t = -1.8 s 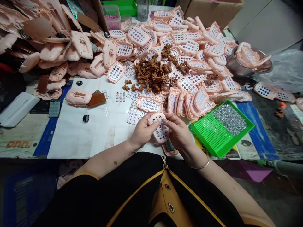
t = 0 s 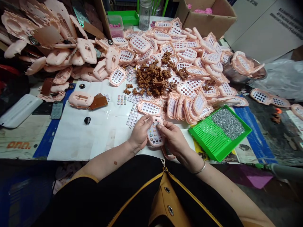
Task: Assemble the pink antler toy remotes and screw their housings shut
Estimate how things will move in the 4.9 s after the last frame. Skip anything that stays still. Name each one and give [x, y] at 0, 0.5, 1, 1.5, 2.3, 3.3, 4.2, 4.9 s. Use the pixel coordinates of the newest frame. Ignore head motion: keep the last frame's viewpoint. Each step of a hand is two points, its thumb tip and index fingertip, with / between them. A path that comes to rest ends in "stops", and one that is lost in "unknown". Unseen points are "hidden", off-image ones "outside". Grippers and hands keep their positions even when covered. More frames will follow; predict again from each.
left hand: [156, 117]/[151, 119] [153, 117]/[152, 118] [156, 117]/[155, 119] [155, 117]/[152, 118] [155, 117]/[152, 120] [155, 116]/[154, 119] [160, 121]/[157, 114] [156, 118]/[154, 114]
right hand: [157, 125]/[160, 128] [157, 128]/[157, 123] [158, 130]/[156, 126] [156, 126]/[157, 126] [159, 131]/[157, 126] [162, 131]/[160, 123] [160, 132]/[158, 126] [163, 120]/[163, 120]

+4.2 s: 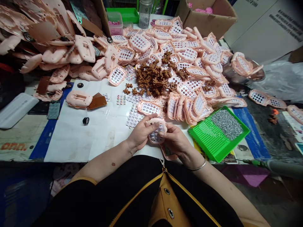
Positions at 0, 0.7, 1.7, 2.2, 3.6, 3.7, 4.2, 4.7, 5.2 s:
pink remote front shell with keypad: [157, 131] [156, 131] [150, 122] [150, 125] [150, 126] [150, 126] [149, 125] [151, 126] [150, 129]
left hand: [160, 122]/[157, 115] [156, 118]/[154, 115] [151, 121]/[146, 110] [153, 126]/[146, 110] [151, 128]/[142, 110] [151, 128]/[142, 110] [148, 122]/[141, 107] [153, 121]/[148, 120] [145, 114]/[144, 116]
right hand: [160, 133]/[158, 127] [164, 121]/[163, 120] [159, 125]/[155, 122] [158, 127]/[154, 123] [159, 127]/[155, 127] [159, 126]/[155, 126] [155, 128]/[154, 121] [155, 125]/[157, 124] [155, 129]/[154, 125]

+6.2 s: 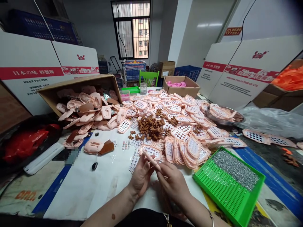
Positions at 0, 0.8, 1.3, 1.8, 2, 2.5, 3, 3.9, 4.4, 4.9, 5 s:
pink remote front shell with keypad: [151, 161] [147, 163] [150, 166] [149, 166] [149, 164] [150, 165] [150, 165] [148, 161] stops
left hand: [149, 161]/[149, 154] [139, 154]/[151, 155] [142, 156]/[154, 156] [142, 157]/[151, 156] [142, 156]/[153, 157] [143, 157]/[153, 158] [144, 156]/[152, 156] [144, 155]/[150, 152] [138, 154]/[145, 147] [140, 153]/[147, 149] [141, 153]/[147, 149]
right hand: [158, 170]/[154, 170] [162, 148]/[163, 133] [140, 115]/[131, 106] [174, 99]/[175, 91] [177, 97]/[181, 93] [182, 101]/[185, 94] [183, 100]/[186, 97] [177, 107]/[178, 111] unknown

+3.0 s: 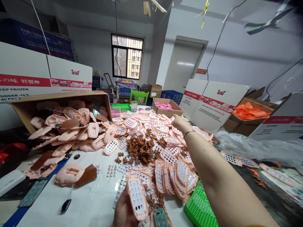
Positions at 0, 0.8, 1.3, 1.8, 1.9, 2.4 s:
pink remote front shell with keypad: [137, 196] [136, 190] [131, 186] [133, 187] [133, 189] [137, 195]
left hand: [131, 185]/[140, 183] [131, 183]/[138, 178] [124, 181]/[132, 172] [127, 180]/[134, 174] [128, 179]/[135, 174] [128, 183]/[140, 184]
right hand: [170, 122]/[173, 119] [167, 131]/[167, 134] unknown

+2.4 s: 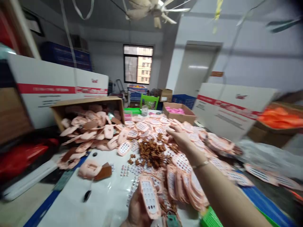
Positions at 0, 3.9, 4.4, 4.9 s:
pink remote front shell with keypad: [150, 197] hidden hidden [142, 186]
right hand: [165, 128]/[166, 124] outside outside outside

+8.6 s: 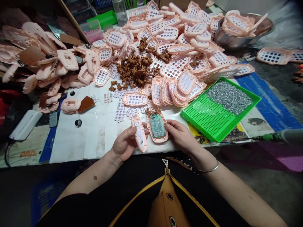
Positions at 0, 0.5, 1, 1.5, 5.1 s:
pink remote front shell with keypad: [139, 134] [140, 132] [136, 131] [129, 126] [132, 116]
pink antler back shell with green circuit board: [157, 127] [160, 128] [156, 129] [163, 130] [156, 130]
left hand: [137, 128]/[144, 124] [137, 126]/[144, 124] [131, 123]/[142, 123] [122, 119]/[134, 116] [116, 112]/[131, 104]
right hand: [162, 123]/[158, 123] [167, 125]/[161, 122] [163, 126]/[158, 123] [168, 125]/[162, 123] [154, 122]/[147, 122]

